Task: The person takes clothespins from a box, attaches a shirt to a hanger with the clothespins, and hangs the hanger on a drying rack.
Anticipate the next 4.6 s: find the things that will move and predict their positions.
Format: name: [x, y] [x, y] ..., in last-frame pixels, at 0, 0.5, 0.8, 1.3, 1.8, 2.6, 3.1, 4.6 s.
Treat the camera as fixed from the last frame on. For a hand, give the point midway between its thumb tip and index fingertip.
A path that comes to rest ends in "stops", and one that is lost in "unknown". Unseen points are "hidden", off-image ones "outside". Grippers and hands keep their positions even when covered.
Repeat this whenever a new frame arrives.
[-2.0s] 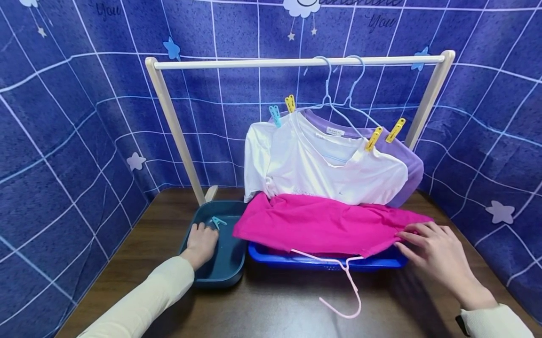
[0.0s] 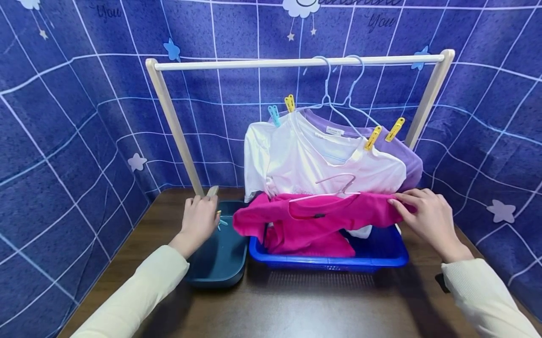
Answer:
pink hanger: [340, 192] [341, 182] [341, 179] stops
yellow clothespin: [218, 214] [229, 189] [241, 181] [260, 185] [271, 191] stops
left hand: [212, 210] [227, 189] [235, 181] [250, 183] [263, 188] [264, 190] [266, 190] [222, 215]

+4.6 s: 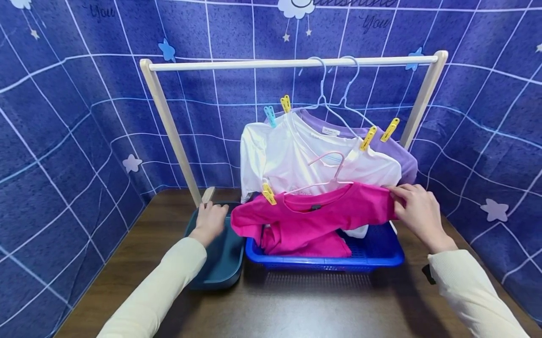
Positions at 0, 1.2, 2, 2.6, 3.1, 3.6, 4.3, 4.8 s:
light blue clothespin: hidden hidden hidden hidden hidden hidden [246, 175] [267, 174]
left hand: [218, 217] [220, 224] [219, 226] [219, 222] [221, 207] [227, 193] [244, 173] [264, 173]

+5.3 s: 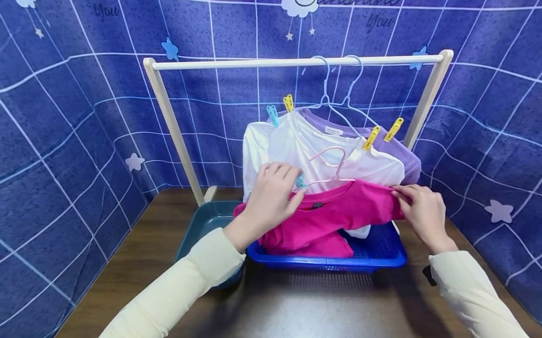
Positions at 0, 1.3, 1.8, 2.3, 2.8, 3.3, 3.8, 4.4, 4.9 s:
magenta T-shirt: [315, 220] [305, 211] [306, 210] [307, 208] [307, 208] [308, 210] [306, 214] [312, 219] [317, 224]
pink hanger: [338, 175] [339, 165] [340, 164] [340, 165] [339, 168] [339, 169] [338, 172] stops
light blue clothespin: [300, 182] [372, 190] [378, 191] hidden hidden hidden [376, 178] [375, 181] [374, 182]
left hand: [297, 182] [367, 187] [369, 185] [375, 181] [373, 184] [369, 184] [368, 190] [344, 202] [297, 193]

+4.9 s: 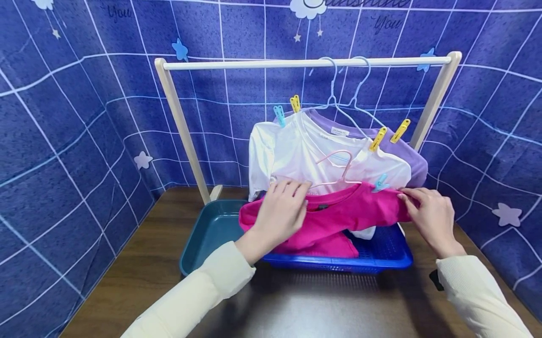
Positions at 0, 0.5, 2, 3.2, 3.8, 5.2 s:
magenta T-shirt: [322, 223] [321, 221] [318, 211] [305, 181] [301, 174] hidden
pink hanger: [344, 177] [344, 176] [335, 161] [311, 92] [304, 84] hidden
yellow clothespin: hidden [277, 192] [267, 177] [241, 116] [237, 106] hidden
light blue clothespin: [380, 183] [380, 182] [377, 172] [356, 111] [345, 99] hidden
left hand: [303, 193] [269, 191] [237, 188] [211, 133] [206, 122] unknown
right hand: [396, 193] [396, 193] [397, 187] [382, 135] [371, 122] unknown

